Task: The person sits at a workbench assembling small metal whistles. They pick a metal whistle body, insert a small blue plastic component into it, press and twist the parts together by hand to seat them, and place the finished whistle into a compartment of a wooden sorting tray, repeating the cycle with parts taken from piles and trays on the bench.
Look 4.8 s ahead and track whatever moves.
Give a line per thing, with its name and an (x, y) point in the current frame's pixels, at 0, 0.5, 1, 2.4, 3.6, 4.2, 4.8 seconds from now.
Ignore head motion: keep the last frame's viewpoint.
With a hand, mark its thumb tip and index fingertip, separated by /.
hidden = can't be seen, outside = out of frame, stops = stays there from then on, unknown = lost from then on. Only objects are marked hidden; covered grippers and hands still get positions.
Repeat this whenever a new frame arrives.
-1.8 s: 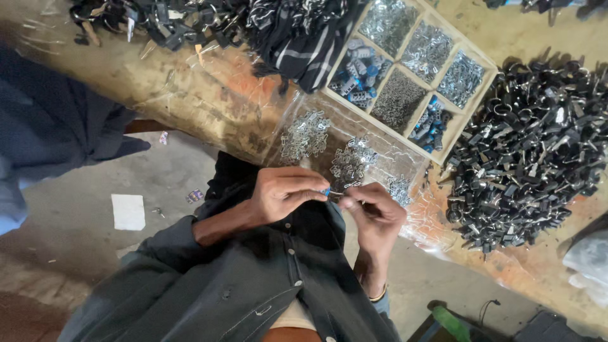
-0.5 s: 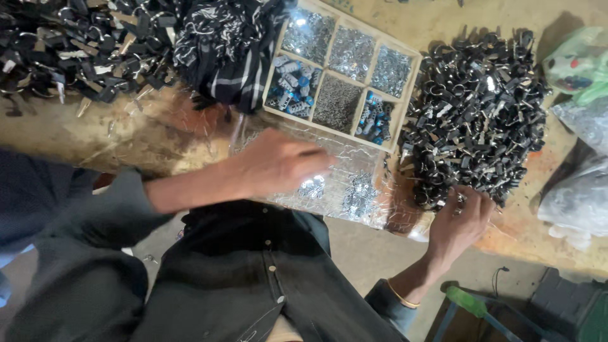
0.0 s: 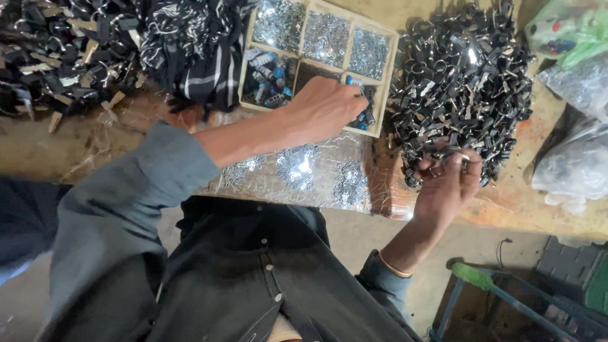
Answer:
metal cylinder with blue cap: hidden hidden (346, 101) (313, 92) stops
black-headed keys on a ring: (447, 157) (409, 151) (370, 160) (347, 141) (335, 139) stops
left hand: (346, 111)/(349, 107) (352, 110)/(356, 105) (357, 107)/(355, 104) (309, 94)/(314, 84) (310, 102)/(308, 81) (312, 103)/(309, 88) (310, 102)/(308, 87)
right hand: (457, 156)/(459, 152) (421, 145)/(419, 138) (377, 156)/(377, 149) (354, 152)/(362, 139) (330, 87)/(328, 81) (323, 93)/(318, 85) (321, 98)/(319, 89)

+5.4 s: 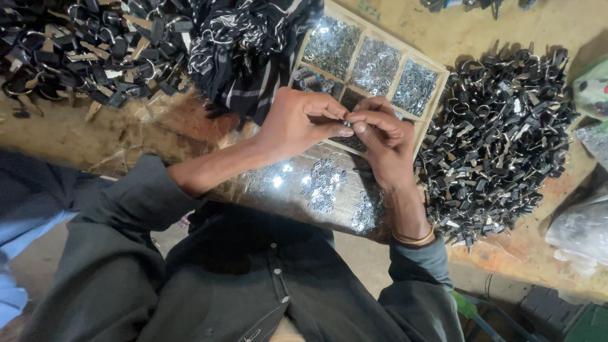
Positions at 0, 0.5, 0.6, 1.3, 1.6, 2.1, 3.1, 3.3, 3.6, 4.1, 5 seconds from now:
right hand: (353, 128)/(351, 119) (364, 127)/(364, 107) (358, 128)/(363, 114) (366, 115)/(366, 113) (364, 116)/(364, 115) (356, 121)/(356, 113) (363, 115)/(360, 118) (361, 114)/(358, 117) (356, 116)/(356, 117) (384, 103)/(390, 105) (357, 123)/(357, 117)

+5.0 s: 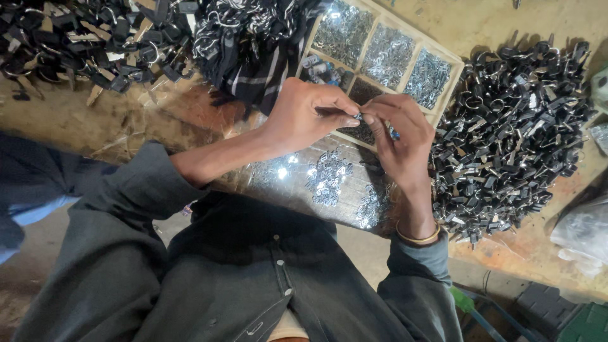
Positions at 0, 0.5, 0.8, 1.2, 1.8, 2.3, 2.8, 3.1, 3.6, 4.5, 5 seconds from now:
metal cylinder with blue cap: (358, 117) (358, 116) (364, 114) (364, 110) (315, 169) (300, 214) (299, 213) (301, 211) (306, 210) (301, 203) (302, 203)
left hand: (354, 122)/(355, 111) (352, 122)/(355, 111) (355, 122)/(357, 112) (357, 113)/(358, 103) (306, 172)/(306, 164) (292, 220)/(294, 206) (293, 220)/(294, 208) (294, 219)/(293, 206) (299, 219)/(299, 207) (294, 213)/(293, 201) (294, 210)/(293, 201)
right hand: (366, 115)/(367, 109) (363, 119)/(366, 106) (381, 104)/(383, 97) (389, 167)/(394, 159) (324, 224)/(345, 204) (327, 225)/(362, 196) (329, 229)/(357, 205) (335, 228)/(338, 223) (317, 215)/(334, 206) (331, 223)/(343, 213) (318, 228)/(318, 222)

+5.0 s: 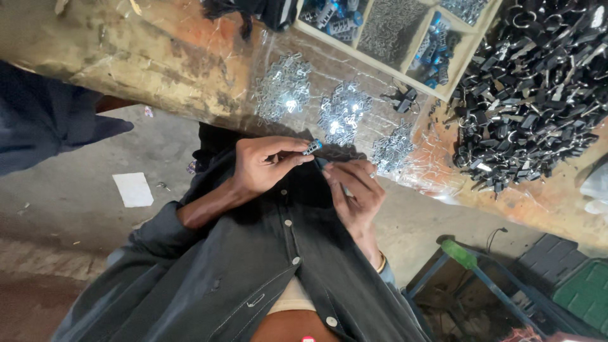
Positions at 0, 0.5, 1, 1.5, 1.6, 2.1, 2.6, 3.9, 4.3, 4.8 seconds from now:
metal cylinder with blue cap: (313, 147) (315, 148) (302, 141) (289, 139) (279, 131) (294, 138) (295, 138) (304, 145) (294, 139) (299, 139)
left hand: (303, 155)/(302, 144) (303, 157)/(304, 146) (292, 152)/(291, 140) (282, 148)/(279, 139) (271, 140)/(267, 128) (285, 145)/(283, 133) (285, 148)/(284, 139) (289, 155)/(291, 147) (286, 148)/(284, 135) (289, 148)/(289, 137)
right hand: (330, 174)/(330, 167) (320, 157)/(338, 149) (312, 151)/(322, 146) (298, 143)/(307, 131) (298, 142)/(307, 119) (306, 150)/(309, 146) (297, 149)/(301, 139) (305, 156)/(311, 147) (313, 160)/(311, 152) (304, 150)/(312, 137)

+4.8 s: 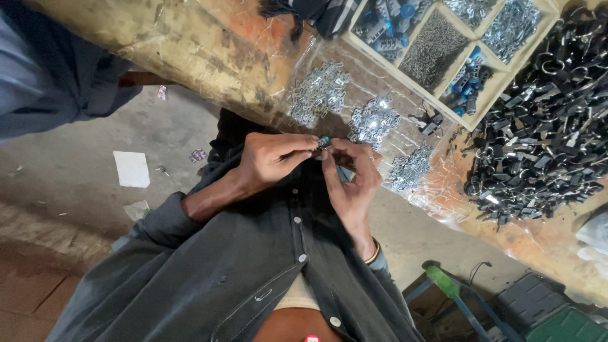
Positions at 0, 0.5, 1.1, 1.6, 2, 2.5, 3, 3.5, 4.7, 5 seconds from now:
metal cylinder with blue cap: (322, 144) (303, 131) (319, 143) (334, 167) (343, 155) (336, 158) hidden hidden hidden hidden
metal cylinder with blue cap: hidden hidden hidden hidden hidden hidden hidden hidden (448, 55) (411, 28)
black-headed keys on a ring: (428, 123) (428, 123) (428, 123) (428, 123) (449, 152) (358, 167) hidden hidden hidden hidden
black-headed keys on a ring: hidden hidden hidden hidden hidden hidden hidden (517, 165) (469, 140) (432, 122)
left hand: (310, 151)/(312, 141) (293, 140)/(293, 127) (308, 149)/(309, 139) (320, 173)/(335, 168) (335, 157)/(346, 146) (327, 162)/(335, 149) (324, 200)/(345, 179) (421, 107)/(425, 96) (458, 78)/(456, 60) (427, 45)/(428, 37)
right hand: (325, 156)/(335, 145) (314, 155)/(324, 135) (322, 156)/(330, 146) (336, 174)/(345, 164) (430, 159)/(445, 156) (341, 164)/(351, 157) (591, 169)/(607, 175) (514, 154)/(510, 166) (467, 145)/(467, 160) (428, 129)/(444, 122)

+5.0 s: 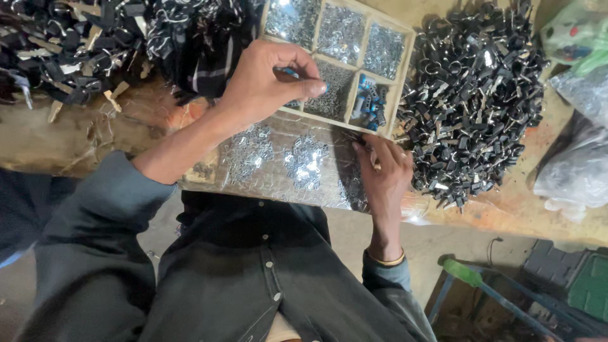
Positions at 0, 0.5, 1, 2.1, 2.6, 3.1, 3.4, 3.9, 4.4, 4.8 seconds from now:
metal cylinder with blue cap: (302, 78) (321, 78) (322, 83) (319, 94) (322, 85) (319, 92) (320, 95) (319, 97) (317, 99) (325, 93)
left hand: (320, 87)/(319, 80) (316, 86)/(320, 67) (315, 95)/(320, 74) (317, 104)/(317, 86) (316, 98)/(318, 79) (318, 101)/(316, 84) (318, 104)/(316, 87) (317, 103)/(316, 89) (318, 108)/(318, 94) (317, 103)/(319, 86)
right hand: (360, 146)/(369, 137) (325, 109)/(329, 95) (338, 91)/(342, 78) (327, 95)/(327, 86) (330, 101)/(335, 91) (330, 93)/(328, 85) (324, 95)/(323, 86) (326, 93)/(326, 86) (326, 101)/(323, 89) (361, 77)/(364, 75)

